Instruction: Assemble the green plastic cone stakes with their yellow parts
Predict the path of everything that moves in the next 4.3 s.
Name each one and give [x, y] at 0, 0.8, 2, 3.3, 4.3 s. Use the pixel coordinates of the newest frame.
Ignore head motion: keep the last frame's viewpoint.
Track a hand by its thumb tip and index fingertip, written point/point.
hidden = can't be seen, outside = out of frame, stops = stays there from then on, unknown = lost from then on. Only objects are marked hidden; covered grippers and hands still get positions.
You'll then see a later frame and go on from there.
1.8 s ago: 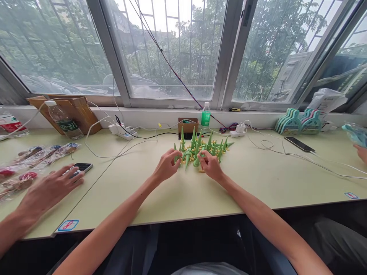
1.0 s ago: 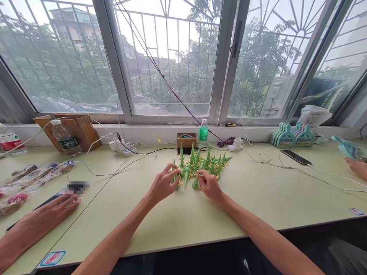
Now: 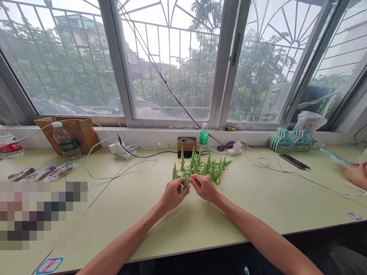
right hand: [192, 180]/[191, 184] [190, 187]/[191, 187] [200, 181]/[200, 184] [196, 184]/[194, 182] [195, 182]/[195, 184]

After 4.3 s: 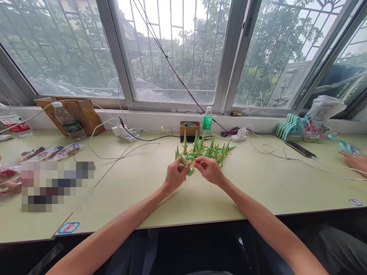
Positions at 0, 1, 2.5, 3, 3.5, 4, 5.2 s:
green plastic cone stake: [189, 168] [190, 169] [191, 167] [192, 164] [195, 165] [197, 172] [193, 169]
left hand: [191, 163]/[186, 167] [191, 164]/[186, 168] [193, 167]/[192, 166] [195, 168]/[195, 165] [192, 163]/[193, 175] stops
right hand: [195, 164]/[195, 165] [193, 167]/[193, 170] [196, 163]/[203, 171] stops

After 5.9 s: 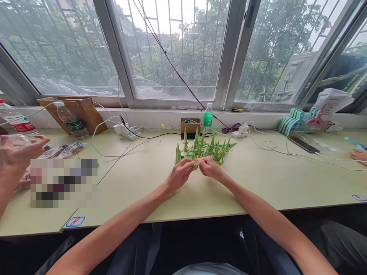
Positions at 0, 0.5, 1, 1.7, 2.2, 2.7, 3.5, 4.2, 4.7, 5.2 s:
left hand: [194, 169]/[198, 167] [194, 164]/[192, 160] [195, 162]/[190, 170] [195, 166]/[197, 164] [194, 159]/[194, 170] [195, 164]/[195, 169] [195, 163]/[194, 168] [194, 161]/[194, 166] [196, 163]/[195, 170] [195, 164]/[193, 167]
right hand: [197, 159]/[204, 169] [198, 154]/[203, 165] [198, 157]/[203, 166] [198, 156]/[206, 167] [199, 156]/[203, 166] [197, 158]/[203, 168] [197, 160]/[203, 170] [194, 165]/[204, 168] [191, 168]/[202, 170] [199, 156]/[198, 161]

